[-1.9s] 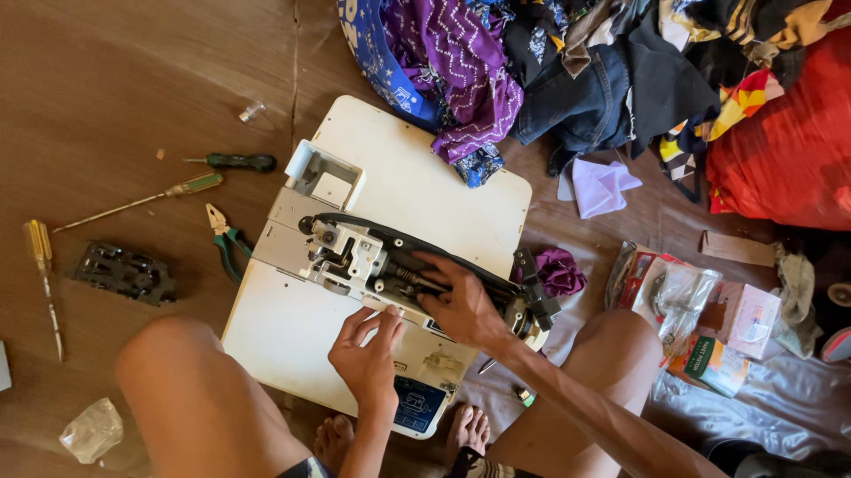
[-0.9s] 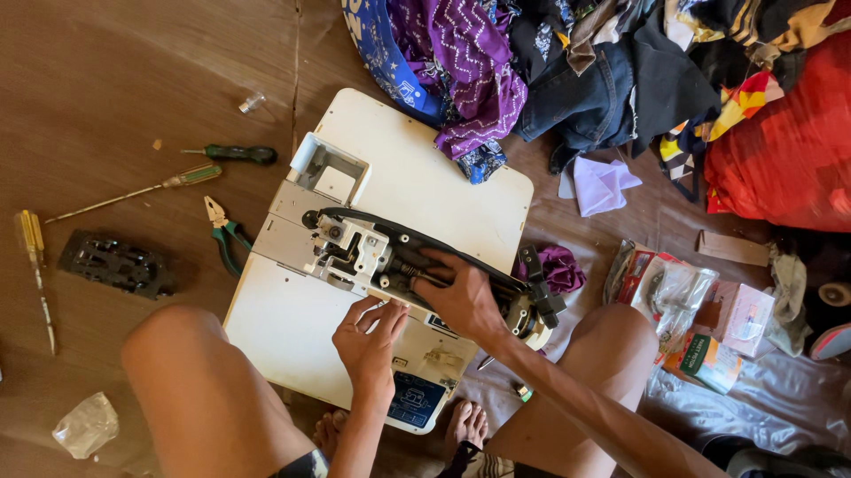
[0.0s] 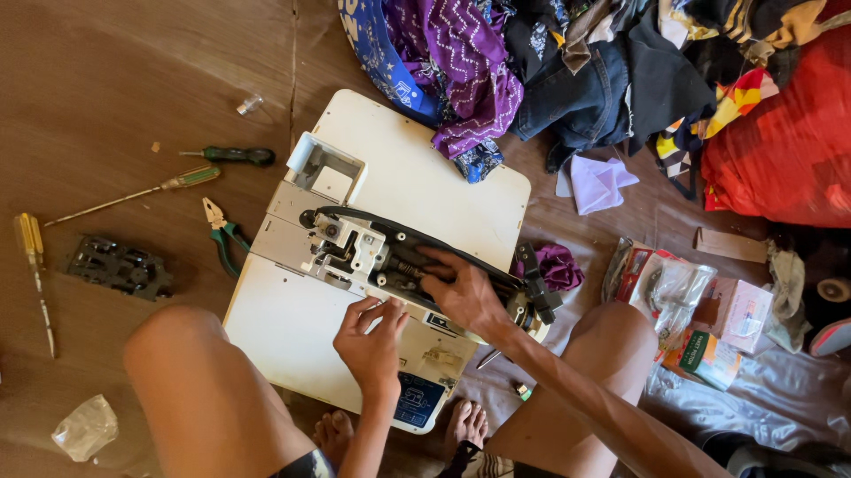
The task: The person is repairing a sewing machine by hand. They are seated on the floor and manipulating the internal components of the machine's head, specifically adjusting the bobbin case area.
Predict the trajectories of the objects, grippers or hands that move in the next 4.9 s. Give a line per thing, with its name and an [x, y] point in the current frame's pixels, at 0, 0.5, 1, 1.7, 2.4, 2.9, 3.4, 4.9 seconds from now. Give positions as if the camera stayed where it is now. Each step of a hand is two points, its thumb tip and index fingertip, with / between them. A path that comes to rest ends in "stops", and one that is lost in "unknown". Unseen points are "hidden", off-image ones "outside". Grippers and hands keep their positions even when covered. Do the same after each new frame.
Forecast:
left hand: [399, 303]/[389, 302] [397, 305]/[386, 299] [401, 302]/[386, 301] [401, 303]/[386, 298] [394, 300]/[388, 299] [392, 300]/[388, 294] [394, 306]/[390, 303] [381, 293]/[387, 297]
right hand: [424, 279]/[418, 247] [424, 288]/[419, 248] [433, 293]/[421, 247] [437, 297]/[420, 246] [437, 293]/[419, 245] stops

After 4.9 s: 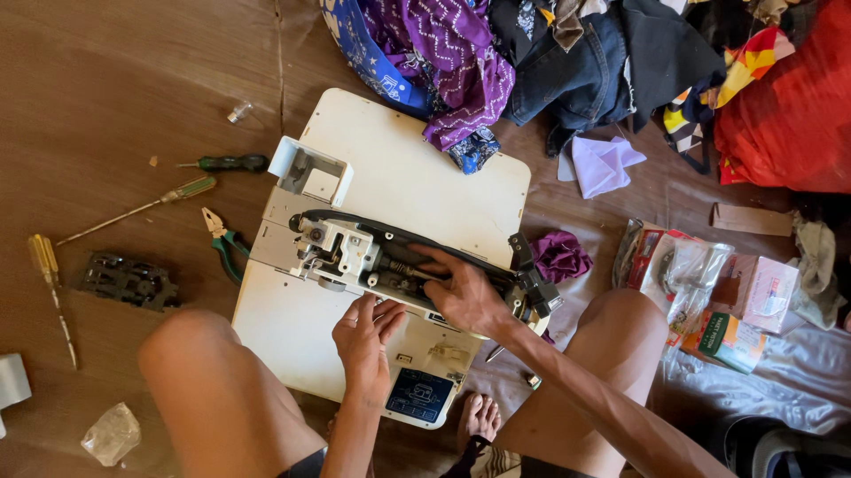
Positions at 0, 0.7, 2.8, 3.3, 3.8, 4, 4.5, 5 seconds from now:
small metal screw pin: [376, 299] [383, 302] [366, 307] [354, 299] [359, 301] [364, 304] [368, 304] [357, 295]
left hand: [375, 294]/[382, 298] [390, 309]/[382, 303] [372, 312]/[379, 308] [353, 297]/[371, 302] [363, 301]/[375, 303] [371, 308]/[377, 305] [375, 312]/[378, 308] [361, 295]/[373, 300]
right hand: [430, 286]/[410, 246] [431, 284]/[411, 245] [454, 289]/[409, 287] [414, 287]/[416, 282] [407, 290]/[404, 287] [412, 282]/[406, 284] [424, 267]/[411, 284] [413, 268]/[410, 280]

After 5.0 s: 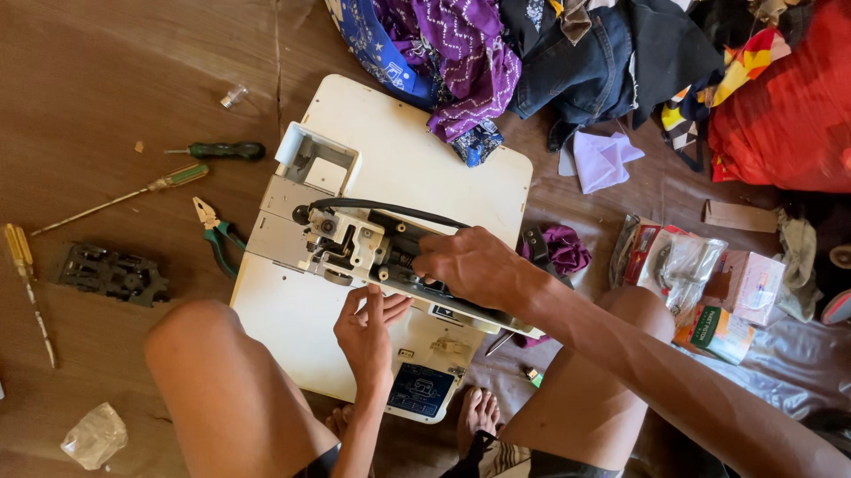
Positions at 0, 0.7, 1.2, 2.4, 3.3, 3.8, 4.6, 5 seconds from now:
small metal screw pin: [374, 288] [376, 290] [398, 296] [380, 289] hidden hidden hidden hidden
left hand: [378, 287]/[389, 293] [379, 288]/[387, 291] [408, 303]/[395, 297] [377, 286]/[387, 286] stops
right hand: [433, 260]/[429, 273] [430, 260]/[426, 269] [431, 259]/[430, 269] [430, 262]/[422, 270] [432, 274]/[427, 273] [433, 277]/[425, 279] [427, 268]/[428, 273] [426, 276]/[427, 277]

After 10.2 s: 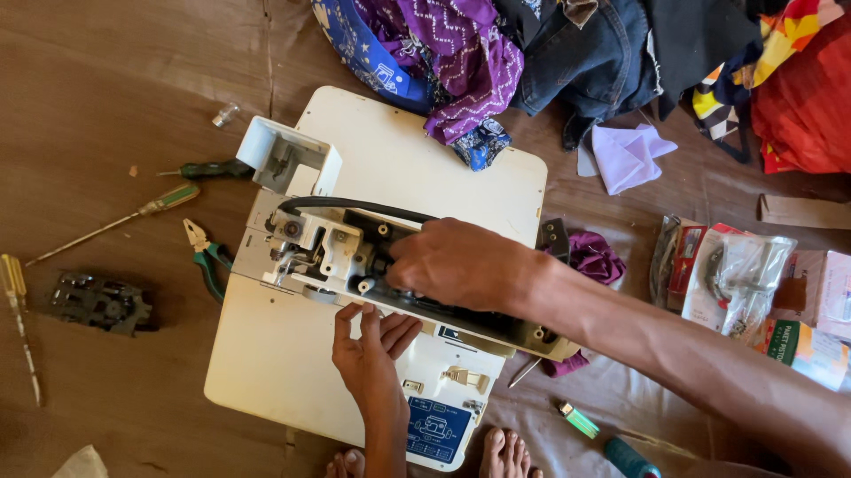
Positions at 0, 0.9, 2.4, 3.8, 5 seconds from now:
right hand: [409, 285]/[415, 293] [420, 277]/[423, 283] [415, 268]/[419, 279] [424, 265]/[427, 275] [426, 272]/[426, 276]

